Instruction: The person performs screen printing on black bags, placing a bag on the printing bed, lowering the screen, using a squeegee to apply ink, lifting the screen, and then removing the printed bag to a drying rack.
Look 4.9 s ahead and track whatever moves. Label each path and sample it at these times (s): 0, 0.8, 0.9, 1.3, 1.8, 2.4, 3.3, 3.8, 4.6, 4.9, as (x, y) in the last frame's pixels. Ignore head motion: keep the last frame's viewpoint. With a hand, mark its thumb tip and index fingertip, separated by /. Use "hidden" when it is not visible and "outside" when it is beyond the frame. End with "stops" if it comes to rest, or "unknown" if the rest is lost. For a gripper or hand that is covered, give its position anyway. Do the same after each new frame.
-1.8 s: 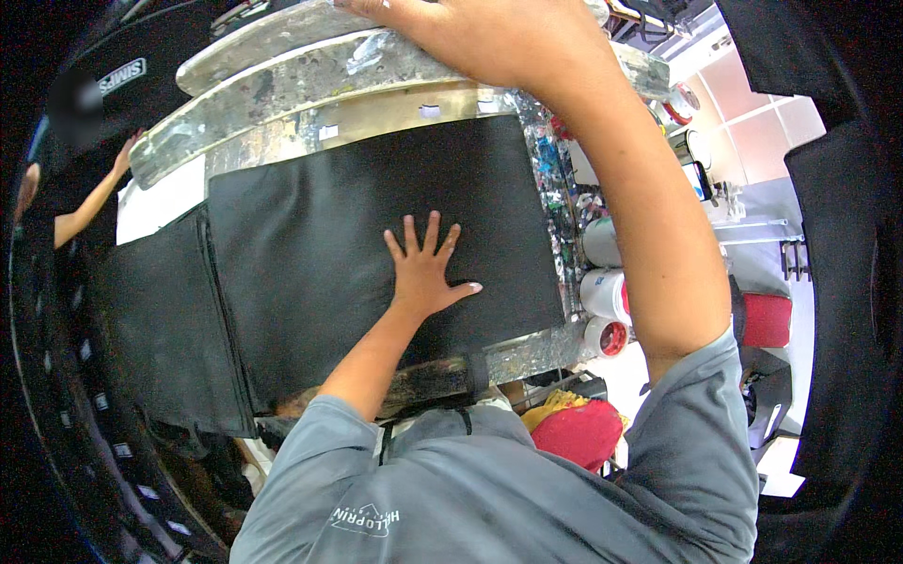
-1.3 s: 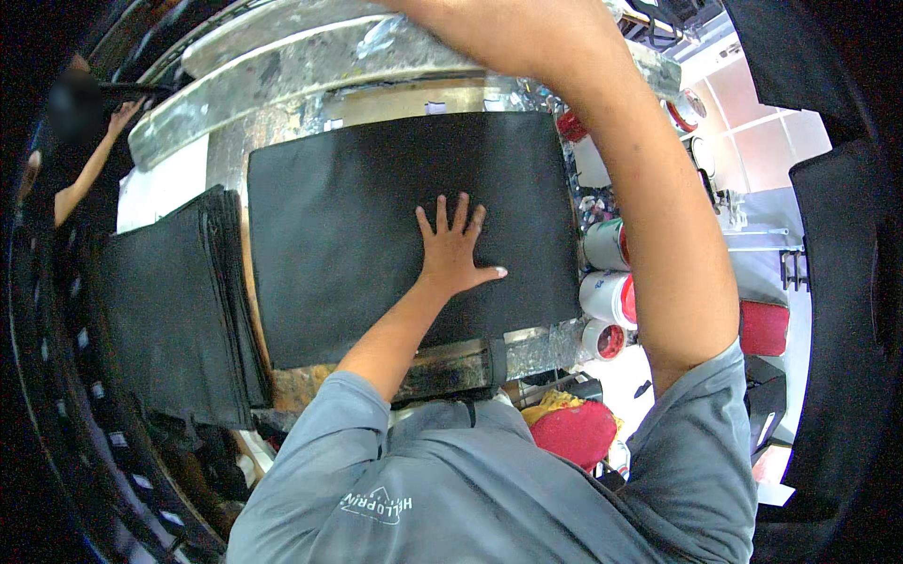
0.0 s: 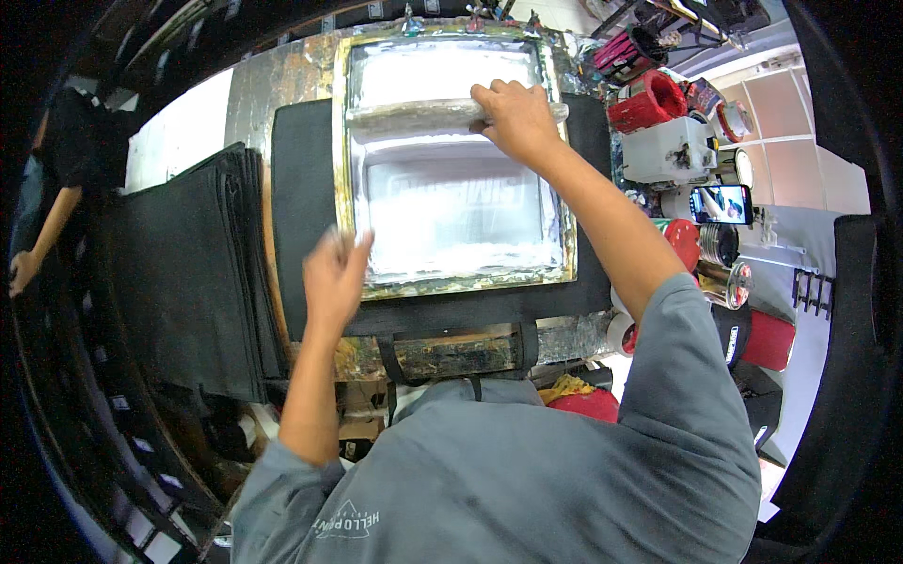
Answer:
screen printing frame: (451, 166) (451, 166) (451, 166) (450, 164) (436, 132) (443, 13) outside outside outside outside
wooden squeegee: (454, 116) (460, 244) (458, 247) (453, 267) (432, 80) outside outside outside outside outside
black tote bag: (440, 307) (440, 307) (440, 307) (440, 307) (440, 307) (432, 230) (141, 132) stops
left hand: (368, 236)/(363, 249) (414, 257)/(393, 238) (412, 267)/(394, 238) (374, 300)/(341, 272) (313, 232)/(250, 200) (247, 257)/(244, 255) (461, 353)/(453, 342) (463, 349)/(458, 337) (397, 33)/(407, 17) (399, 33)/(408, 18)
right hand: (484, 129)/(482, 103) (491, 238)/(484, 232) (491, 241)/(484, 235) (465, 276)/(481, 250) (482, 113)/(560, 75) outside outside stops

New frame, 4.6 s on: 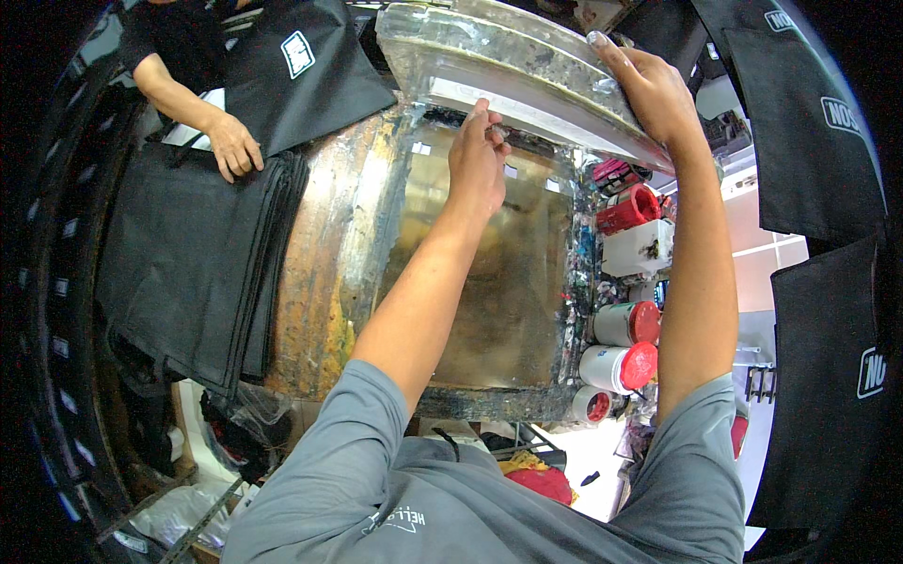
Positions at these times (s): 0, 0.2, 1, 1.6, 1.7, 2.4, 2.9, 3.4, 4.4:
screen printing frame: (525, 87) (527, 88) (525, 105) (508, 109) (505, 107) (542, 119) (568, 120) (553, 127) (477, 227)
wooden squeegee: (543, 31) (546, 33) (557, 46) (529, 70) (525, 68) (556, 83) (566, 74) (518, 135) (473, 196)
black tote bag: (190, 261) (190, 261) (190, 261) (186, 251) (182, 250) (413, 278) (429, 313) (445, 349) (445, 349)
left hand: (483, 111)/(488, 102) (484, 111)/(489, 102) (232, 289)/(232, 298) (240, 278)/(232, 246) (239, 278)/(234, 244) (468, 322)/(464, 265) unknown
right hand: (600, 44)/(610, 64) (600, 46)/(611, 62) (611, 59)/(615, 64) (583, 84)/(602, 95) (583, 83)/(601, 95) (579, 69)/(599, 107) (584, 52)/(611, 110) (584, 71)/(605, 117) (492, 214)/(499, 192)

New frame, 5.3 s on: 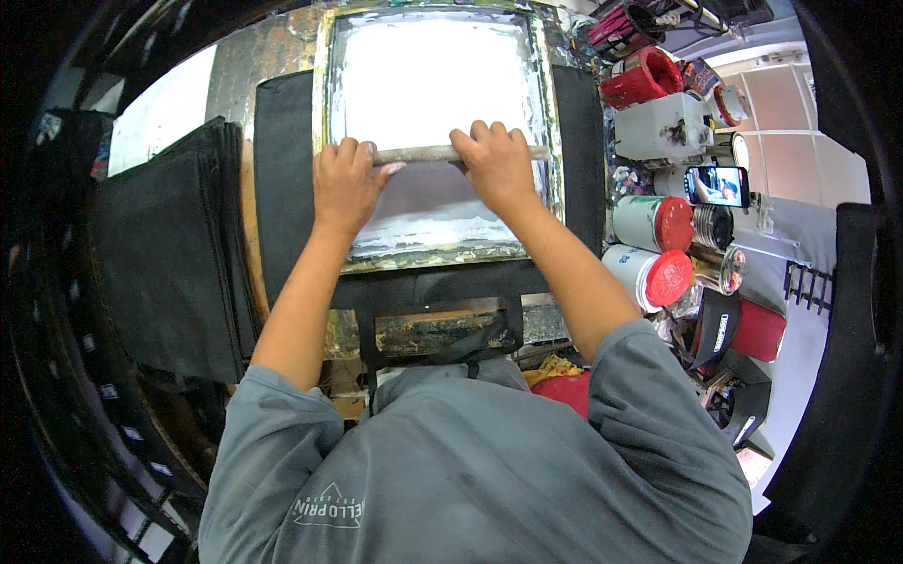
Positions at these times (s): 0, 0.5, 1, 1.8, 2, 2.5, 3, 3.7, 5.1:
screen printing frame: (437, 134) (437, 134) (434, 134) (431, 32) outside (395, 18) (427, 3) (404, 17) outside
wooden squeegee: (437, 155) (439, 201) (437, 230) outside outside outside outside outside outside
black tote bag: (430, 286) (430, 286) (430, 286) (423, 190) (354, 195) (193, 230) (123, 123) (123, 123) hidden
black tote bag: (162, 261) (162, 261) (162, 261) (162, 261) (162, 261) (162, 261) (162, 261) (158, 279) (399, 196)
left hand: (395, 168)/(368, 153) (384, 248)/(330, 193) (343, 274)/(298, 238) (257, 238)/(251, 239) (154, 230)/(152, 226) (63, 250)/(61, 259) (262, 265)/(256, 266) (226, 269)/(215, 265) (474, 264)/(459, 198)
right hand: (468, 152)/(463, 146) (469, 210)/(468, 188) (476, 251)/(477, 209) outside outside outside outside outside outside

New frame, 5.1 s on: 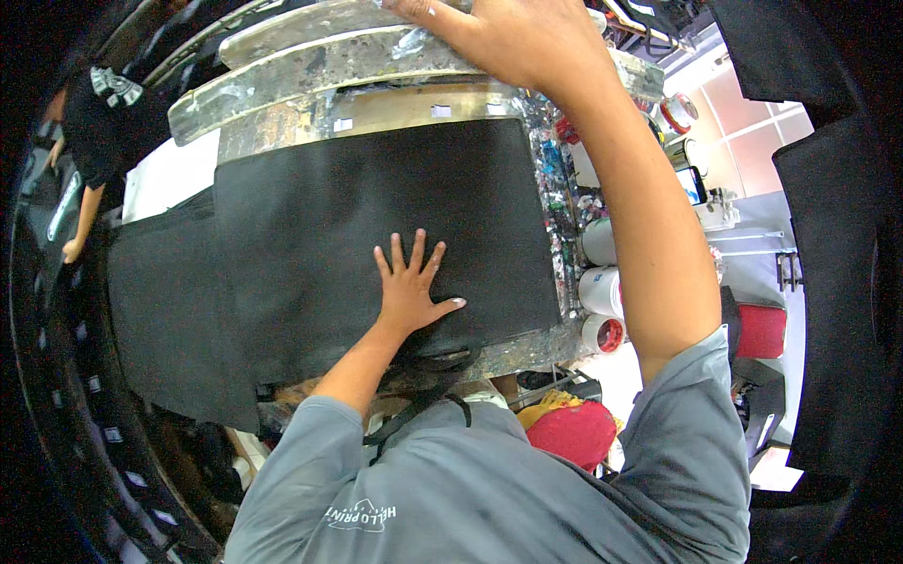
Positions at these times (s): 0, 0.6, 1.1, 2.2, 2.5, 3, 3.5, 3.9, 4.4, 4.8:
screen printing frame: (402, 68) (396, 66) (410, 174) (419, 190) (419, 190) (419, 190) (421, 183) (419, 187) (391, 111) (370, 97)
wooden squeegee: (388, 17) (379, 10) (415, 169) (416, 130) (404, 138) (418, 217) (426, 273) (426, 272) (366, 52) (357, 35)
black tote bag: (388, 247) (417, 230) (414, 317) (414, 317) (414, 317) (414, 317) (414, 317) (414, 317) (411, 241) (364, 241)
left hand: (460, 303)/(441, 244) (492, 290)/(475, 230) (227, 314)/(317, 267) (334, 286)/(361, 340) (371, 146)/(344, 130) (380, 231)/(353, 223) (371, 305)/(319, 265) (342, 321)/(312, 294) (300, 305)/(260, 291) (228, 267)/(224, 265)
right hand: outside/(481, 17) outside/(486, 16) (459, 187)/(456, 137) (454, 144)/(449, 119) (438, 143)/(427, 126) (451, 211)/(442, 204) (440, 280)/(450, 254) (428, 301)/(450, 254) (420, 51)/(474, 20) (433, 26)/(481, 9)

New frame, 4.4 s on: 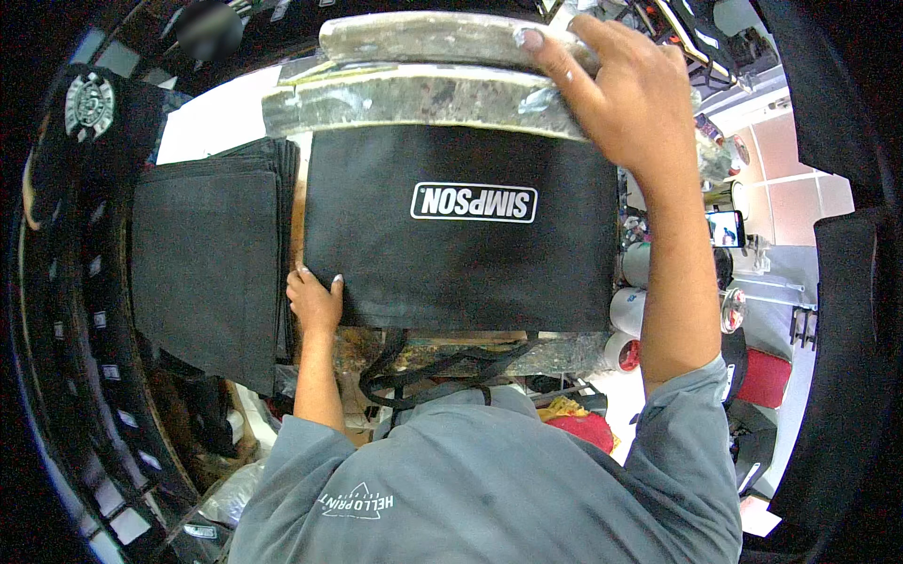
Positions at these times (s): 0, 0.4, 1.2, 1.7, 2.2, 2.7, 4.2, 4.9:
screen printing frame: (473, 99) (452, 81) (463, 75) (475, 71) (465, 67) (454, 68) (492, 78) (484, 124)
wooden squeegee: (473, 38) (463, 18) (464, 27) (487, 25) (472, 24) (465, 25) (507, 21) (493, 77)
black tote bag: (459, 228) (422, 223) (215, 226) (215, 226) (215, 226) (215, 226) hidden hidden
black tote bag: (205, 268) (205, 268) (205, 268) (205, 268) (205, 268) (195, 270) hidden (474, 288)
left hand: (333, 274)/(294, 254) (269, 226)/(263, 223) (373, 307)/(356, 314) (387, 353)/(380, 344) (280, 266)/(254, 265) (249, 270)/(242, 267) unknown
right hand: (533, 52)/(580, 33) (549, 31)/(588, 24) (546, 34)/(587, 34) (569, 35)/(595, 24) (556, 33)/(593, 29) (536, 38)/(581, 41) (526, 5)/(585, 40) (509, 91)/(568, 77)

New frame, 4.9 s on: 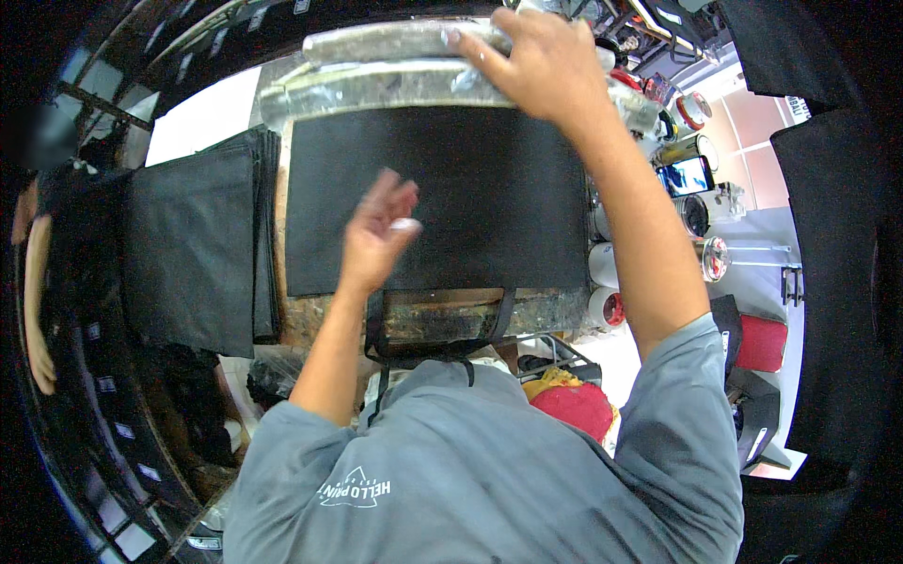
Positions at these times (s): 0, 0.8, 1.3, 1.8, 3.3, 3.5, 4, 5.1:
screen printing frame: (444, 87) (445, 146) (444, 150) (444, 150) (431, 82) (440, 54) (394, 49) (411, 42)
wooden squeegee: (444, 41) (445, 175) (441, 93) (440, 148) (426, 34) (439, 7) (407, 3) (422, 1)
black tote bag: (437, 200) (437, 200) (437, 200) (437, 200) (437, 200) (431, 180) (258, 212) (93, 151)
left hand: (412, 219)/(394, 176) (326, 247)/(367, 255) (375, 180)/(356, 186) (407, 155)/(383, 146) (312, 196)/(276, 179) (308, 239)/(282, 236) (111, 244)/(108, 250) (258, 255)/(240, 253)
right hand: (457, 47)/(511, 37) (481, 190)/(471, 167) (466, 105)/(461, 83) (472, 157)/(465, 141) (467, 40)/(513, 30) outside/(525, 17) (478, 1)/outside (483, 0)/outside

